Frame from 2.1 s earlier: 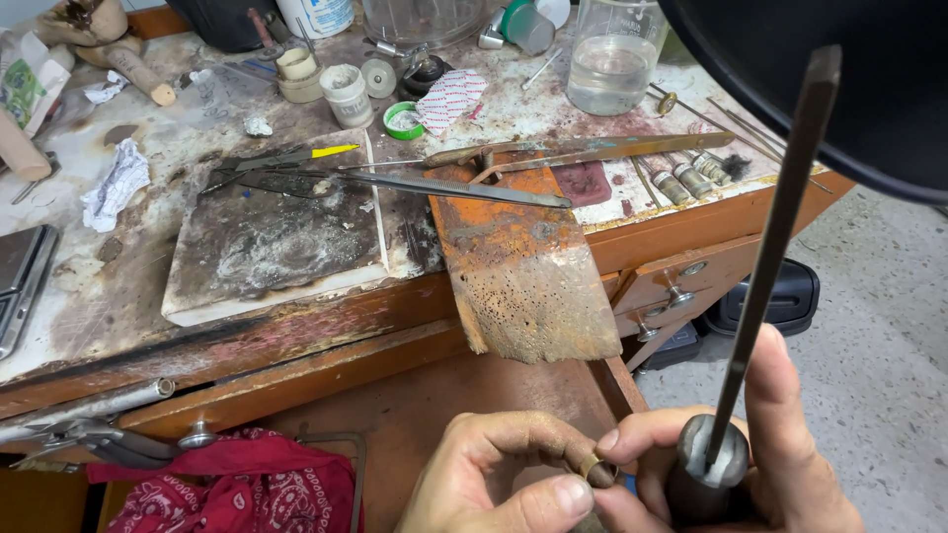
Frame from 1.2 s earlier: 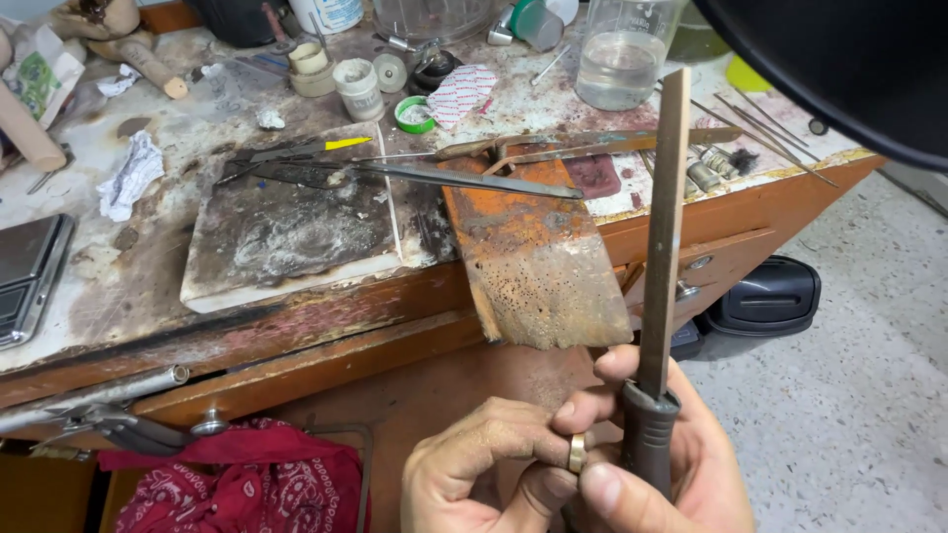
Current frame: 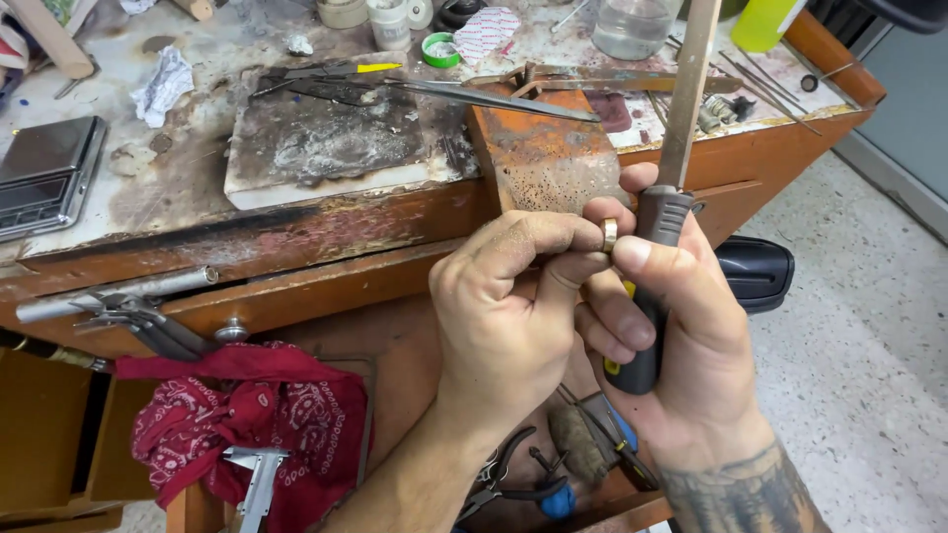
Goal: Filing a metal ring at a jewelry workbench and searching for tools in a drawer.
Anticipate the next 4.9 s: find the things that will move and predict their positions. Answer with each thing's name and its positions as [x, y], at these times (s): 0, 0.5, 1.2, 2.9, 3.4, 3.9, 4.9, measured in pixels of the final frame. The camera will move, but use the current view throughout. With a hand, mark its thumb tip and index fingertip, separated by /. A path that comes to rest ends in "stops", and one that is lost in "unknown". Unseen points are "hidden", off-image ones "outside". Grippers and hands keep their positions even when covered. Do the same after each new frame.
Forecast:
gold metal ring: [609, 235] [608, 239] [607, 235] [587, 241] stops
flat file with black and yellow handle: [671, 178] [670, 171] [668, 177] [713, 339] [687, 344] [664, 349] [669, 353]
left hand: [588, 236]/[598, 242] [587, 241]/[598, 246] [584, 238]/[596, 246] [585, 242]/[581, 248] stops
right hand: [626, 255]/[632, 180] [623, 257]/[632, 180] [618, 263]/[628, 183] [699, 453]/[727, 360] unknown

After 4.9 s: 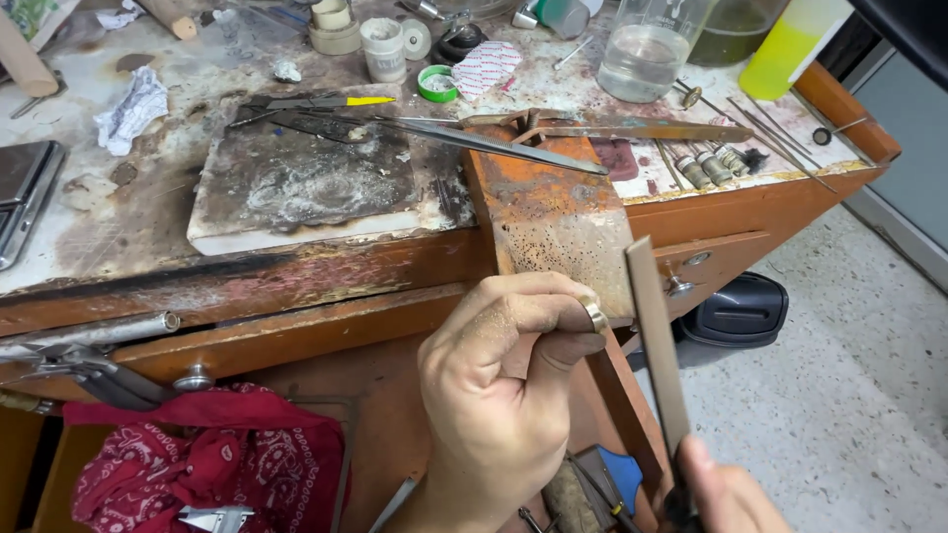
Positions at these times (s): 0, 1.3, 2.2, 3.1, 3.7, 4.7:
gold metal ring: [595, 315] hidden [606, 352] [609, 376] [574, 389] hidden
flat file with black and yellow handle: [670, 407] [631, 408] [669, 252] [660, 256] [653, 275] [577, 478]
left hand: [594, 313]/[591, 325] [594, 312]/[599, 331] [595, 348]/[604, 358] [601, 382]/[603, 383] [555, 416]/[579, 396] [429, 436]/[445, 383]
right hand: [682, 470]/[670, 454] [646, 452]/outside [606, 375]/[659, 210] [622, 341]/[638, 197] [611, 370]/[632, 211] outside/[603, 491]

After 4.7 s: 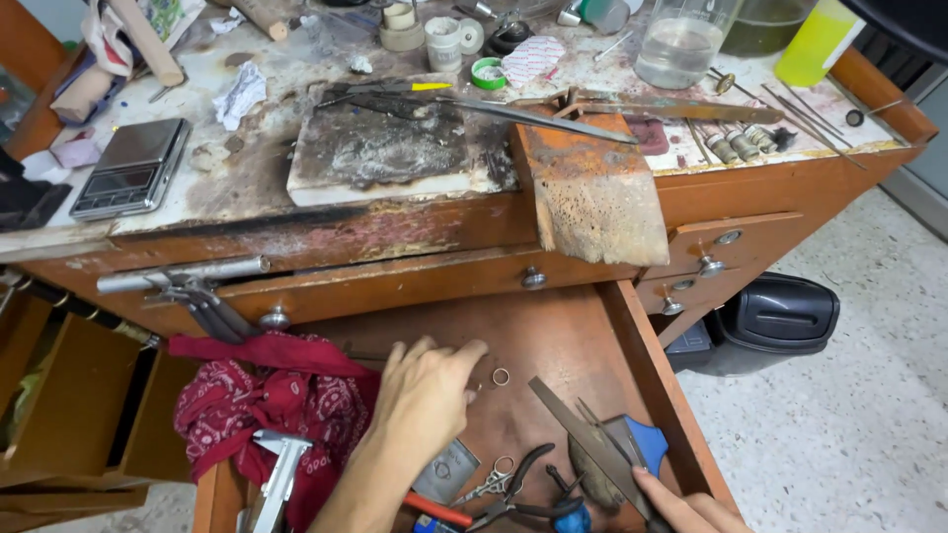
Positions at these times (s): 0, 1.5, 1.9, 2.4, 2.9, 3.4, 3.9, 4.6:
flat file with black and yellow handle: [607, 459] outside stops
blue-handled brush: [616, 453] [601, 456] [604, 456] [561, 396] [575, 388] [586, 351] [523, 383] [585, 359]
left hand: [468, 397]/[485, 351] [496, 440]/[510, 396] [500, 406]/[515, 371] [497, 358]/[567, 362] [532, 431]/[555, 406] [584, 517]/[581, 454] [472, 319]/[545, 314] [435, 308]/[501, 280]
right hand: [653, 527]/[633, 471] [625, 468]/[648, 455] [628, 450]/[607, 409] [571, 379]/[572, 350] [572, 381]/[559, 332] [569, 353]/[552, 303] [544, 372]/[550, 313] [578, 361]/[583, 299]

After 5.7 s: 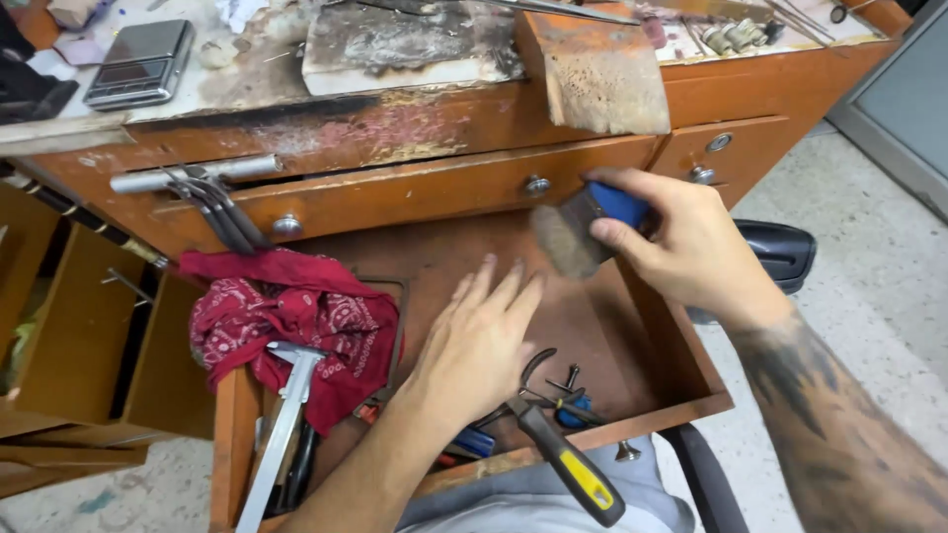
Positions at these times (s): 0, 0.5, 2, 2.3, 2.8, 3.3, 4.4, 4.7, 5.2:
blue-handled brush: [587, 227] [552, 244] [438, 219] [561, 197] [592, 226] [667, 197] [670, 277] [765, 122] [648, 37]
shallow wooden drawer with two metal knobs: [412, 197] [412, 197] [390, 233] [405, 230] [409, 234] [410, 236] [400, 196] stops
left hand: [513, 346]/[542, 275] [557, 374]/[589, 338] [301, 284]/[280, 262] [313, 285]/[284, 267] [299, 281]/[285, 266] [294, 280]/[282, 266] [343, 254]/[332, 234] [482, 131]/[564, 146] [540, 102]/[617, 56]
right hand: [583, 238]/[573, 183] [542, 253]/[514, 208] [501, 226]/[443, 212] [628, 226]/[563, 189] [657, 225]/[611, 198] [708, 209]/[682, 161] [671, 293]/[676, 258] [802, 117]/[812, 73] [686, 4]/outside

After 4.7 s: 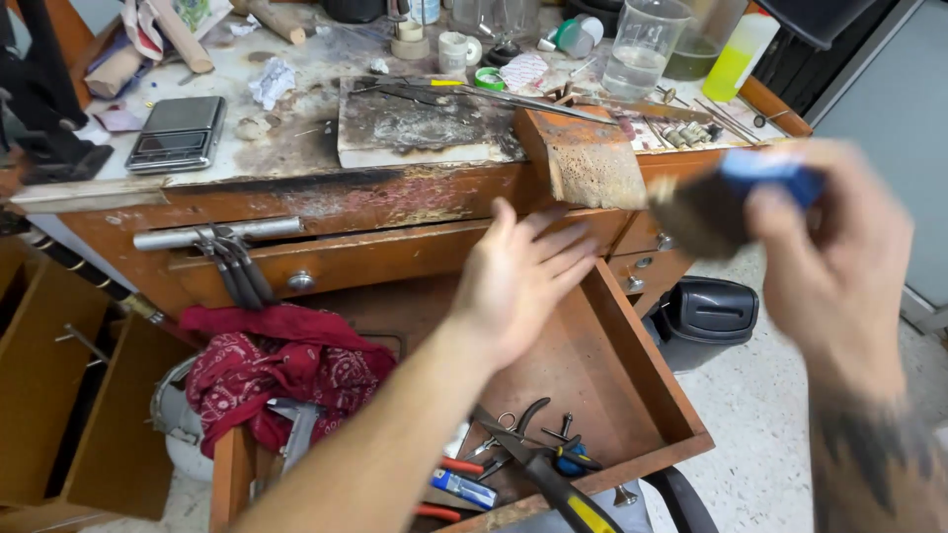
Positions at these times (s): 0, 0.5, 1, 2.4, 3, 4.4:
blue-handled brush: [729, 200] [638, 136] [620, 139] [598, 237] [559, 295] [560, 317]
left hand: [495, 200]/[564, 214] [540, 176]/[605, 144] [553, 180]/[588, 134] [535, 218]/[607, 237] [526, 234]/[570, 254] [545, 407]/[592, 346]
right hand: [757, 198]/[760, 166] [667, 115]/[681, 72] [630, 123]/[640, 76] [621, 263]/[602, 229] [579, 323]/[546, 300] [591, 312]/[575, 267]

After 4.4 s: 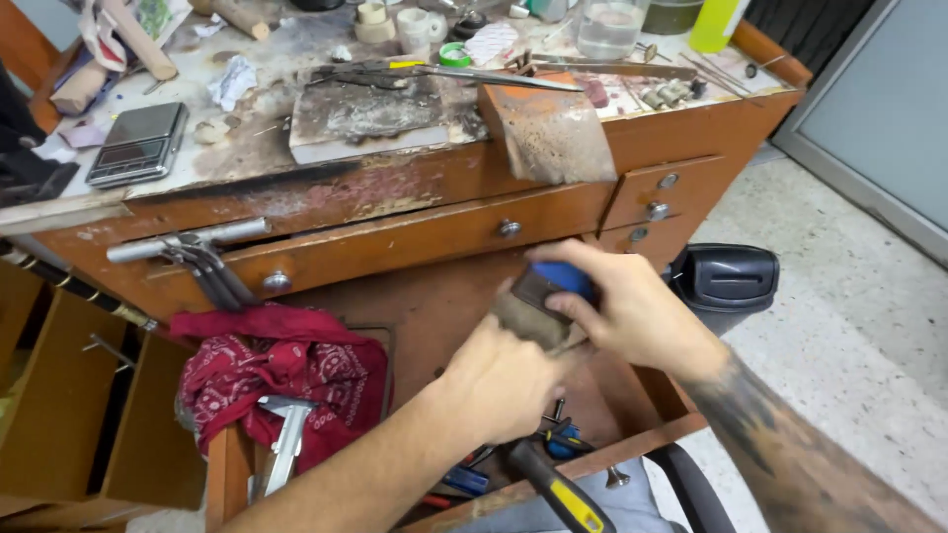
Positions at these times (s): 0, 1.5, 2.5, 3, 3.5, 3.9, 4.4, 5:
gold metal ring: hidden hidden [477, 345] [490, 340] [465, 319] hidden hidden hidden
blue-handled brush: [542, 301] [581, 247] [664, 322] [606, 328] [491, 361] [512, 347] [628, 379] [636, 392]
left hand: [539, 392]/[584, 328] [450, 237]/[517, 227] [482, 361]/[476, 329] [473, 340]/[495, 327] [461, 329]/[466, 316] [479, 392]/[487, 384] [510, 396]/[551, 392] [511, 426]/[545, 431]
right hand: [575, 294]/[556, 247] [575, 274]/[574, 220] [669, 336]/[680, 287] [608, 341]/[609, 291] [499, 353]/[501, 327] [522, 342]/[516, 317] [635, 381]/[637, 363] [631, 389]/[632, 376]

